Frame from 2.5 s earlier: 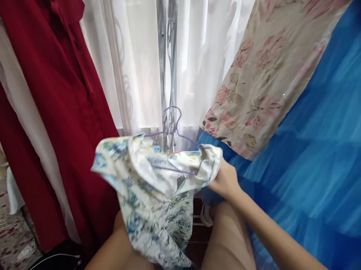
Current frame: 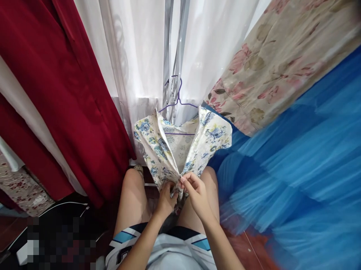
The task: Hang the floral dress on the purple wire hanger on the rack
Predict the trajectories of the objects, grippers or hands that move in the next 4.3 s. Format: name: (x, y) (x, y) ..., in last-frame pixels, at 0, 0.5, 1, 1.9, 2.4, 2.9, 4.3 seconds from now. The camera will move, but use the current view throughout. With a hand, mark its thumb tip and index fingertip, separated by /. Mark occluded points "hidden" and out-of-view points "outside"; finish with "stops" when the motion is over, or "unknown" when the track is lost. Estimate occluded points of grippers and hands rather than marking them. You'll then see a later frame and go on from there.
white dress with blue flowers: (180, 159) (177, 160) (174, 160) (178, 154) (173, 153) (192, 154) (210, 211)
left hand: (175, 195)/(175, 188) (176, 185)/(175, 181) (176, 187)/(177, 189) (173, 125)/(175, 127) (127, 103)/(132, 106) unknown
right hand: (182, 177)/(182, 184) (178, 181)/(179, 188) (182, 132)/(183, 136) (175, 128)/(176, 134) (178, 139)/(180, 144) (197, 153)/(197, 158) (247, 204)/(219, 192)

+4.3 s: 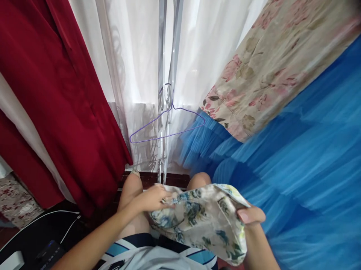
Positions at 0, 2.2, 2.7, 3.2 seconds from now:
white dress with blue flowers: (203, 221) hidden (167, 163) (166, 159)
purple wire hanger: (169, 120) hidden (168, 114) (171, 113)

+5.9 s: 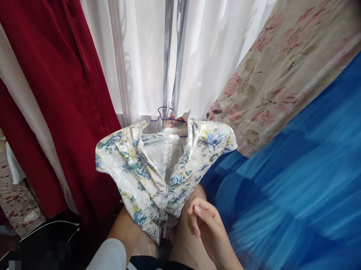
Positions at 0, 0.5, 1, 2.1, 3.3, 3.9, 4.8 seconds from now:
white dress with blue flowers: hidden hidden (164, 188) (170, 181) (172, 177) (168, 177) (157, 185)
purple wire hanger: hidden hidden (165, 144) (165, 144) (165, 144) (168, 131) (162, 143)
right hand: (195, 204)/(189, 216) (178, 205)/(173, 215) (161, 193)/(163, 196) (168, 184)/(171, 194) (174, 148)/(171, 148) (182, 131)/(186, 137) (174, 144)/(178, 141)

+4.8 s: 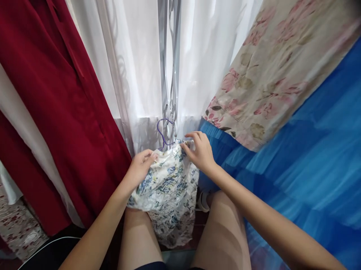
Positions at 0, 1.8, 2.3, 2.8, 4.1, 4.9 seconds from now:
white dress with blue flowers: (168, 191) (168, 180) (167, 184) (169, 183) (167, 174) (173, 190)
purple wire hanger: (168, 146) (166, 117) (168, 122) (170, 129) stops
right hand: (181, 146)/(184, 142) (159, 113)/(161, 121) (180, 149)/(181, 144) (171, 136)/(170, 132) (173, 149)/(173, 154) (184, 191)/(183, 193)

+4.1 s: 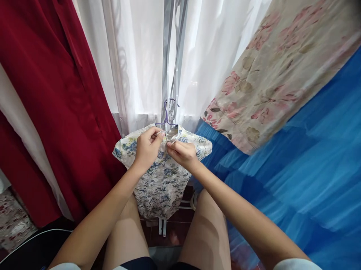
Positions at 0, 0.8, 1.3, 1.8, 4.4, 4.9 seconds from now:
white dress with blue flowers: (162, 171) (166, 187) (168, 229) (184, 187) (97, 211) (166, 185)
purple wire hanger: (166, 126) (166, 126) (166, 126) (166, 126) (147, 163) (190, 145)
left hand: (165, 133)/(165, 136) (150, 167)/(150, 167) (175, 188)/(181, 185) (155, 180)/(160, 182) unknown
right hand: (169, 147)/(169, 151) (177, 189)/(176, 191) (177, 217)/(171, 212) (199, 140)/(199, 140) (169, 183)/(172, 155) (209, 166)/(212, 140)

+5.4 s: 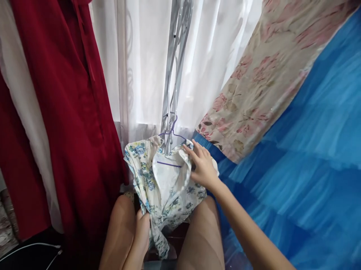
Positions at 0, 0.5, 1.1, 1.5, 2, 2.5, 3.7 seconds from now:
white dress with blue flowers: (168, 189) (170, 189) (170, 190) (175, 185) (168, 185) (169, 190) (186, 189)
left hand: (153, 211)/(151, 201) (159, 213)/(159, 205) (151, 216)/(151, 210) (170, 230)/(164, 215) (170, 226)/(171, 233) (164, 181)/(166, 171) (167, 174)/(168, 179)
right hand: (185, 165)/(183, 145) (175, 216)/(172, 214) (170, 219)/(173, 233) (173, 220)/(177, 232) (182, 170)/(180, 175) (176, 149)/(176, 154) (203, 183)/(204, 190)

